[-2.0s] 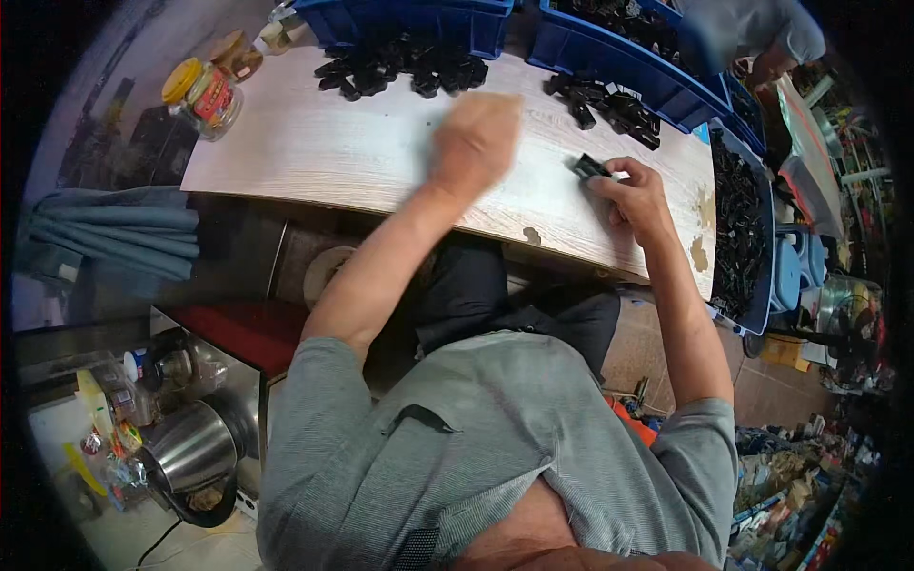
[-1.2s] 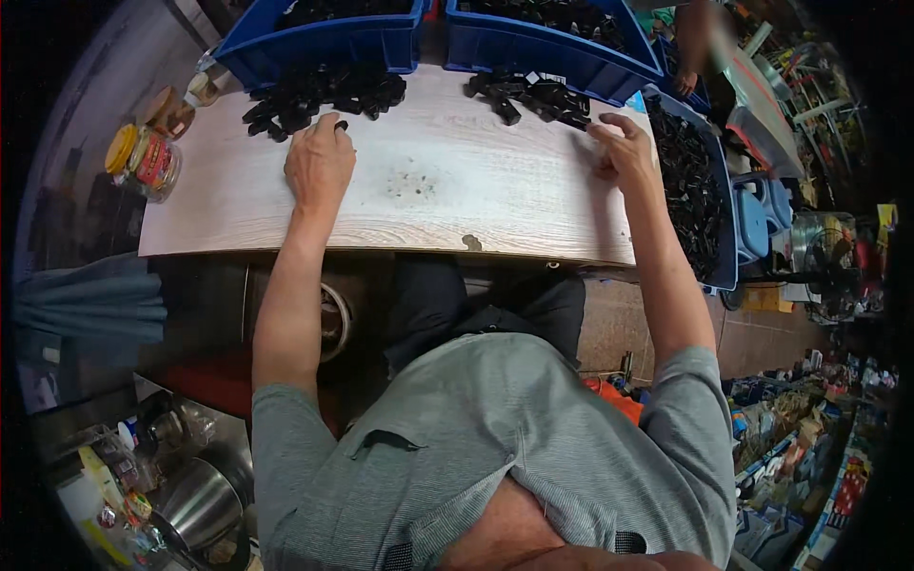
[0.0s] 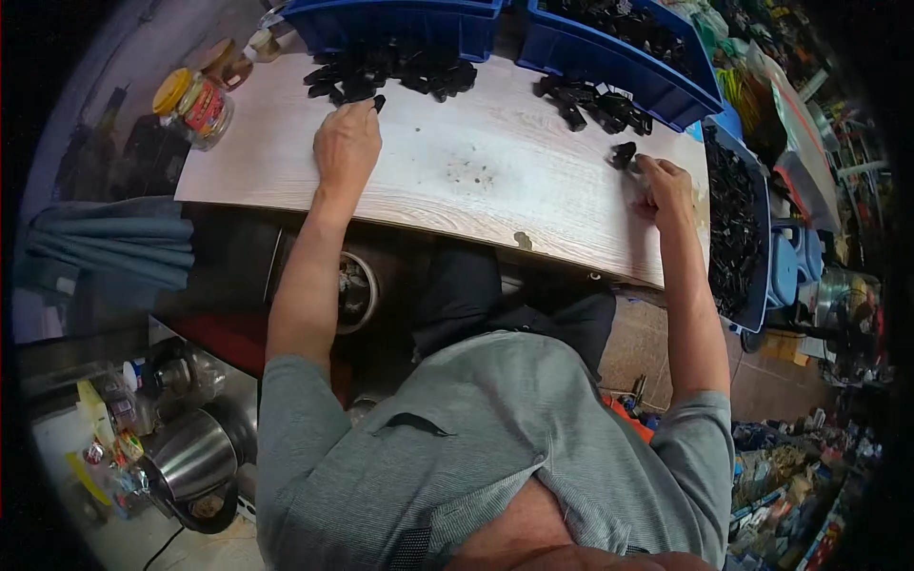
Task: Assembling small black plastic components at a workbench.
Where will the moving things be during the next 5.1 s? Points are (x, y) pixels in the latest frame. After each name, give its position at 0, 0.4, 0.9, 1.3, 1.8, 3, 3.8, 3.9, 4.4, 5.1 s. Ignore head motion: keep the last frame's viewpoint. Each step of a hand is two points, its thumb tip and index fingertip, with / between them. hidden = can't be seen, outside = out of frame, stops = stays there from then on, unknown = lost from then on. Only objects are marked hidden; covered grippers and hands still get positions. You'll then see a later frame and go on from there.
black plastic lever piece: (377, 104) (372, 103) (460, 124) (569, 162) (575, 168) hidden hidden hidden hidden hidden
black plastic slotted frame: (623, 154) (597, 146) (590, 154) (574, 168) (582, 170) hidden hidden hidden hidden hidden
black plastic lever piece: hidden hidden hidden hidden hidden (430, 114) (489, 133) (521, 139) (584, 172) (585, 176)
black plastic slotted frame: hidden hidden hidden hidden hidden (640, 124) (636, 148) (616, 163) (589, 177) (588, 177)
left hand: (371, 109)/(370, 104) (372, 102)/(365, 97) (452, 130)/(458, 116) (552, 161)/(567, 153) (549, 173)/(570, 159) (408, 102)/(422, 84) (482, 142)/(489, 127) (510, 145)/(518, 131) (572, 168)/(589, 161) (561, 176)/(579, 168)
right hand: (637, 154)/(636, 163) (621, 157)/(628, 153) (589, 163)/(597, 153) (566, 176)/(570, 164) (561, 178)/(567, 166) (637, 133)/(651, 132) (640, 160)/(642, 158) (620, 176)/(623, 169) (585, 188)/(587, 175) (578, 188)/(582, 175)

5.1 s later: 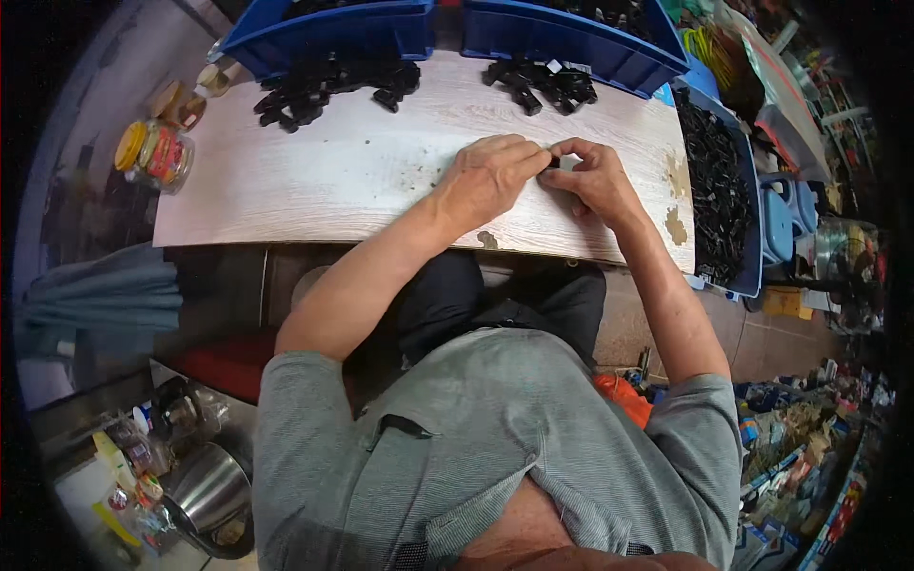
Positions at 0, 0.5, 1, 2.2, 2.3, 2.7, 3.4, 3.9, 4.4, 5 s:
black plastic lever piece: (551, 161) (651, 133) hidden hidden hidden hidden hidden hidden hidden hidden
black plastic slotted frame: (554, 163) (656, 135) hidden hidden hidden hidden hidden hidden hidden hidden
black plastic lever piece: (386, 100) (393, 110) (406, 104) (429, 103) (423, 105) (515, 141) (545, 155) (602, 122) hidden hidden
black plastic slotted frame: hidden hidden hidden (564, 133) (561, 136) (530, 152) (549, 157) (605, 125) hidden hidden
black plastic lever piece: hidden hidden hidden hidden hidden hidden hidden hidden (433, 96) (455, 98)
left hand: (524, 166)/(543, 154) (383, 113)/(388, 98) (394, 106)/(386, 104) (417, 105)/(416, 99) (419, 106)/(420, 99) (497, 138)/(507, 127) (519, 165)/(540, 150) (403, 85)/(425, 70) (416, 89)/(435, 73) (441, 102)/(449, 89)
right hand: (546, 175)/(549, 160) (658, 134)/(660, 136) (585, 101)/(595, 117) (559, 145)/(572, 143) (558, 149)/(569, 142) (534, 166)/(540, 151) (533, 169)/(539, 154) (610, 136)/(615, 134) (587, 120)/(599, 109) (545, 113)/(558, 103)

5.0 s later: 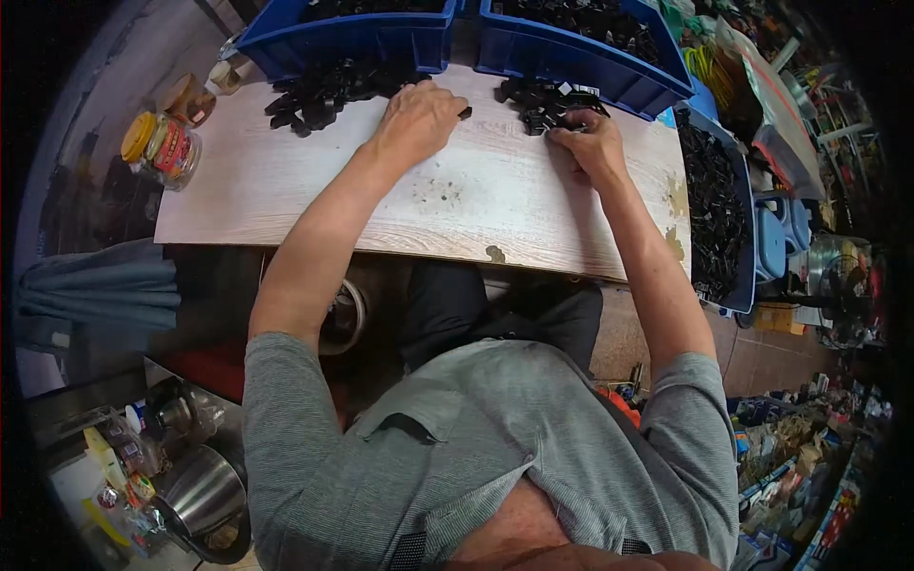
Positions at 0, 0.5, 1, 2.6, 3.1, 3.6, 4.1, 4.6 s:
black plastic lever piece: (464, 113) (525, 146) (543, 163) (552, 167) (677, 158) hidden hidden hidden
black plastic slotted frame: (568, 124) (543, 159) (541, 171) (557, 168) (677, 162) hidden hidden hidden
black plastic lever piece: hidden (398, 109) (398, 109) (398, 109) (409, 106) (456, 127) (477, 145) (547, 146)
black plastic slotted frame: hidden (582, 119) (582, 119) (582, 119) (582, 119) (578, 122) (573, 137) (559, 155)
left hand: (450, 116)/(458, 103) (507, 147)/(517, 131) (525, 167)/(542, 153) (522, 173)/(539, 156) (419, 121)/(413, 111) (449, 130)/(444, 118) (464, 155)/(468, 141) (533, 149)/(540, 134)
right hand: (551, 132)/(563, 122) (544, 170)/(552, 160) (539, 182)/(544, 170) (539, 179)/(545, 168) (670, 149)/(670, 154) (581, 120)/(592, 135) (582, 139)/(586, 145) (554, 167)/(564, 160)

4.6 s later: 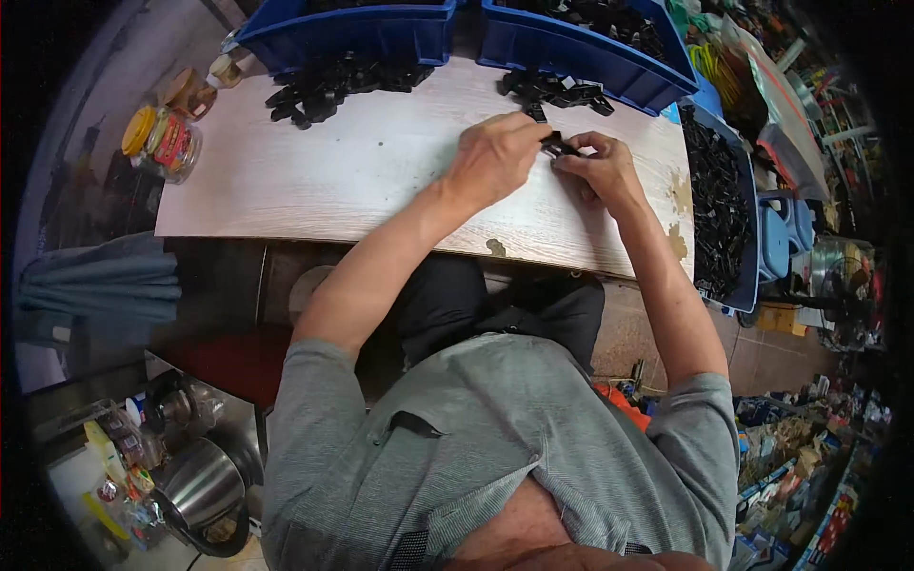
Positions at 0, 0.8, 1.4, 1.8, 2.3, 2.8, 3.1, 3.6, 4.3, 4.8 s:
black plastic lever piece: (550, 138) (567, 157) hidden hidden hidden hidden hidden hidden hidden hidden
black plastic lever piece: hidden hidden (456, 90) (462, 86) (498, 118) (565, 147) (573, 146) (570, 154) (618, 138) hidden
black plastic slotted frame: (601, 106) (601, 106) (601, 106) (601, 106) (594, 124) (583, 148) (577, 151) (574, 155) (624, 141) hidden
black plastic lever piece: hidden hidden hidden hidden (395, 96) (395, 96) (395, 96) (395, 96) (412, 103) (423, 108)
left hand: (535, 142)/(543, 127) (540, 157)/(552, 146) (439, 94)/(444, 84) (450, 92)/(447, 80) (486, 128)/(491, 109) (555, 153)/(561, 134) (559, 149)/(567, 134) (555, 152)/(571, 143) (398, 97)/(398, 83) (409, 97)/(407, 103)
right hand: (557, 160)/(567, 154) (552, 166)/(561, 157) (680, 143)/(684, 148) (611, 109)/(619, 114) (593, 136)/(601, 137) (582, 161)/(591, 147) (573, 160)/(579, 149) (570, 166)/(574, 153) (621, 150)/(626, 151) (593, 127)/(608, 125)

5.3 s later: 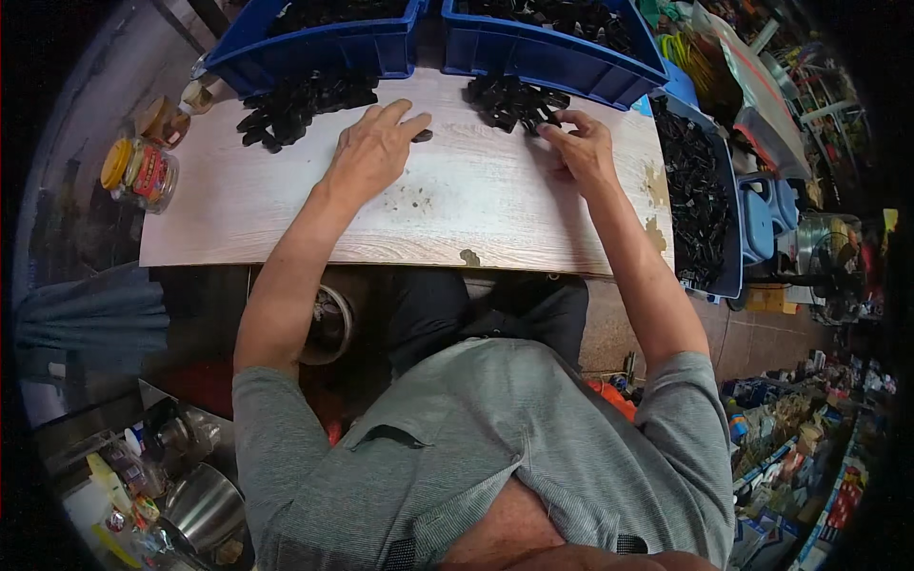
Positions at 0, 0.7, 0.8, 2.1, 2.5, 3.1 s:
black plastic lever piece: (421, 136) (436, 135) (435, 135) (513, 172) (520, 172) (585, 135)
black plastic slotted frame: (550, 121) (511, 162) (510, 163) (515, 177) (525, 174) (589, 137)
left hand: (399, 136)/(416, 115) (432, 143)/(430, 133) (431, 141)/(427, 130) (498, 175)/(516, 162) (496, 181)/(517, 168) (361, 105)/(362, 92)
right hand: (540, 126)/(550, 118) (514, 177)/(521, 167) (513, 178)/(520, 167) (511, 187)/(516, 172) (510, 183)/(514, 167) (599, 146)/(601, 148)

